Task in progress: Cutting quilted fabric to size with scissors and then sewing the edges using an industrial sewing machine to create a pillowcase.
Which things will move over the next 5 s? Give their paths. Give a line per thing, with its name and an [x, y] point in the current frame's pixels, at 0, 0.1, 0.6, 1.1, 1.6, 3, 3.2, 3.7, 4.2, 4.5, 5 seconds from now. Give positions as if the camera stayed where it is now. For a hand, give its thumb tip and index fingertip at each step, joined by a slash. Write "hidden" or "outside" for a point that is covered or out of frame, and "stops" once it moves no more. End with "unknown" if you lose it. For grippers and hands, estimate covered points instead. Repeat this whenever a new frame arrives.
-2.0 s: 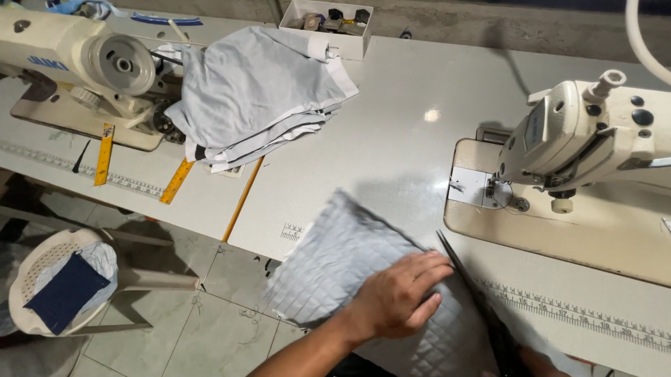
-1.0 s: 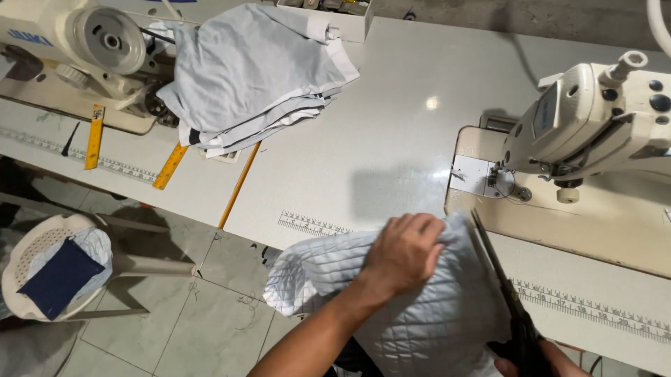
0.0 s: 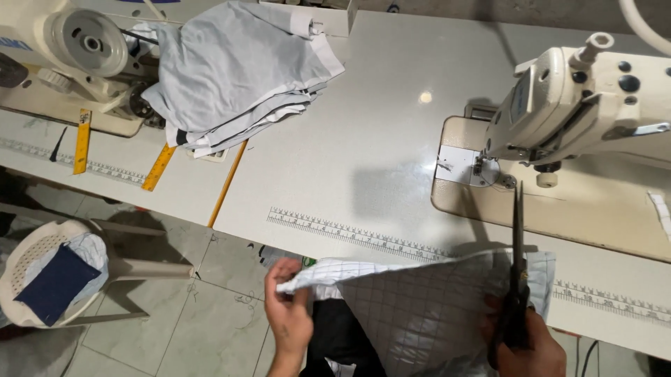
grey and white quilted fabric panel: [419, 314] [430, 310] [500, 276] [425, 251] [428, 255] [432, 243] [426, 251] [438, 254] [455, 264] [458, 262] [456, 268]
black tailor's scissors: [518, 278] [520, 286] [605, 356] [557, 315] [566, 313] [380, 231] [299, 140] [277, 149] stops
left hand: [307, 281]/[289, 266] [309, 284]/[305, 272] [486, 199]/[442, 172] [412, 185]/[401, 149] [365, 189]/[359, 161] [396, 240]/[387, 207] [299, 155]/[294, 125] [289, 154]/[277, 133] [408, 230]/[403, 185] [406, 228]/[401, 183] [451, 209]/[453, 181]
right hand: [485, 326]/[495, 302] [491, 331]/[498, 308] [537, 355]/[552, 351] [532, 365]/[559, 357] [548, 367]/[581, 367] [495, 359]/[499, 327] [486, 298]/[521, 253] [495, 264]/[513, 214] [511, 271]/[515, 217] [511, 264]/[514, 213] [503, 286]/[505, 234]

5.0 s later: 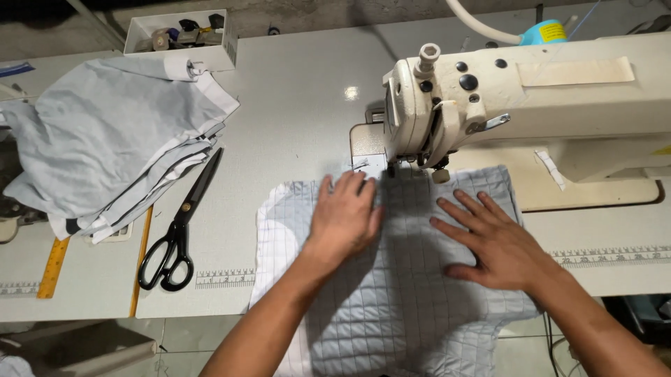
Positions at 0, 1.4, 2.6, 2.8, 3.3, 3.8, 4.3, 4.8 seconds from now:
grey and white quilted fabric panel: [392, 278] [393, 273] [397, 268] [397, 266] [393, 263] [396, 254] [396, 247] [393, 241]
left hand: [378, 216]/[373, 188] [368, 206]/[362, 178] [332, 247]/[305, 207] [322, 247]/[296, 209] [321, 245]/[296, 207] [318, 232]/[295, 193] [322, 216]/[296, 187] [321, 210]/[296, 182]
right hand: [443, 275]/[431, 225] [419, 236]/[421, 196] [426, 269]/[438, 215] [424, 268]/[437, 216] [424, 267]/[436, 215] [423, 255]/[434, 206] [421, 239]/[431, 194] [418, 230]/[432, 187]

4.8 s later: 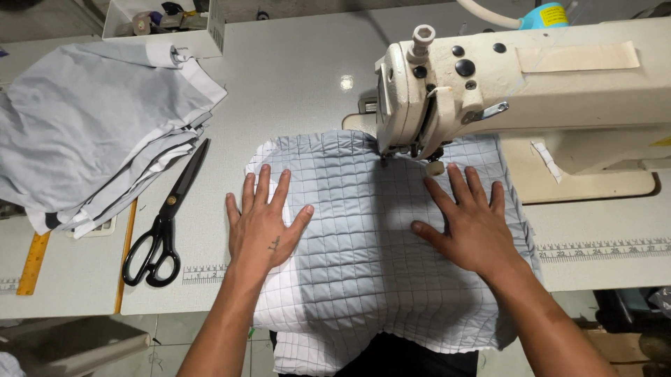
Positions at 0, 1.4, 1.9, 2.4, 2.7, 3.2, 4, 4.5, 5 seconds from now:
grey and white quilted fabric panel: [386, 236] [384, 226] stops
left hand: [312, 204]/[287, 174] [376, 151]/[388, 128] [379, 160]/[385, 144] [375, 166]/[381, 158] [376, 169]/[380, 169] [382, 179]/[387, 180] [373, 140]/[372, 131] [309, 258]/[283, 213] [321, 275]/[293, 229]
right hand: [412, 225]/[427, 181] [420, 227]/[429, 179] [421, 228]/[429, 180] [419, 227]/[428, 179] [416, 227]/[429, 180] [416, 226]/[427, 177] [413, 225]/[426, 178] [408, 275]/[417, 217] [408, 286]/[418, 228]

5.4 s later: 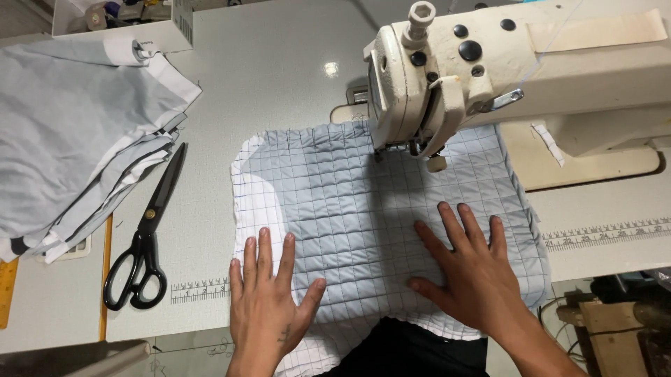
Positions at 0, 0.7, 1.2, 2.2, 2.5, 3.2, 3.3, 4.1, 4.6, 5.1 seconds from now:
grey and white quilted fabric panel: [384, 223] [382, 218] [384, 211] [379, 211] [381, 202] [376, 166] [375, 162] [373, 139] [375, 134] [373, 125]
left hand: [321, 280]/[289, 233] [320, 274]/[287, 229] [316, 251]/[286, 208] [311, 201]/[281, 167] [309, 187]/[281, 154] [305, 155]/[278, 124] [305, 150]/[279, 120] [339, 239]/[316, 191] [336, 225]/[313, 184] [334, 217]/[312, 176]
right hand: [411, 282]/[420, 223] [412, 277]/[420, 218] [410, 257]/[417, 201] [402, 205]/[409, 166] [407, 188]/[408, 153] [409, 153]/[412, 127] [408, 153]/[410, 127] [411, 238]/[416, 186] [403, 223]/[409, 179] [400, 215]/[409, 172]

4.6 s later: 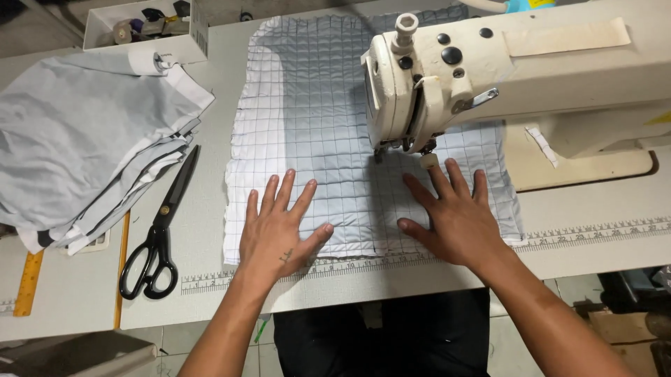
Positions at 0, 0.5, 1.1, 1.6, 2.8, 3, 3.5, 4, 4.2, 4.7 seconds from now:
grey and white quilted fabric panel: [372, 138] [370, 130] [370, 123] [367, 115] [356, 86] [356, 85] [353, 75] [352, 74] [350, 76] [347, 74]
left hand: [334, 224]/[314, 185] [332, 217]/[313, 178] [331, 209]/[311, 170] [330, 197]/[310, 158] [320, 160]/[303, 124] [319, 154]/[302, 119] [316, 140]/[299, 107] stops
right hand: [399, 223]/[406, 181] [396, 216]/[405, 175] [393, 207]/[402, 165] [395, 195]/[402, 158] [416, 167]/[432, 164] [424, 170]/[440, 167] [430, 155]/[440, 156] [482, 168]/[484, 148] [600, 177]/[606, 150] [605, 183]/[621, 159]

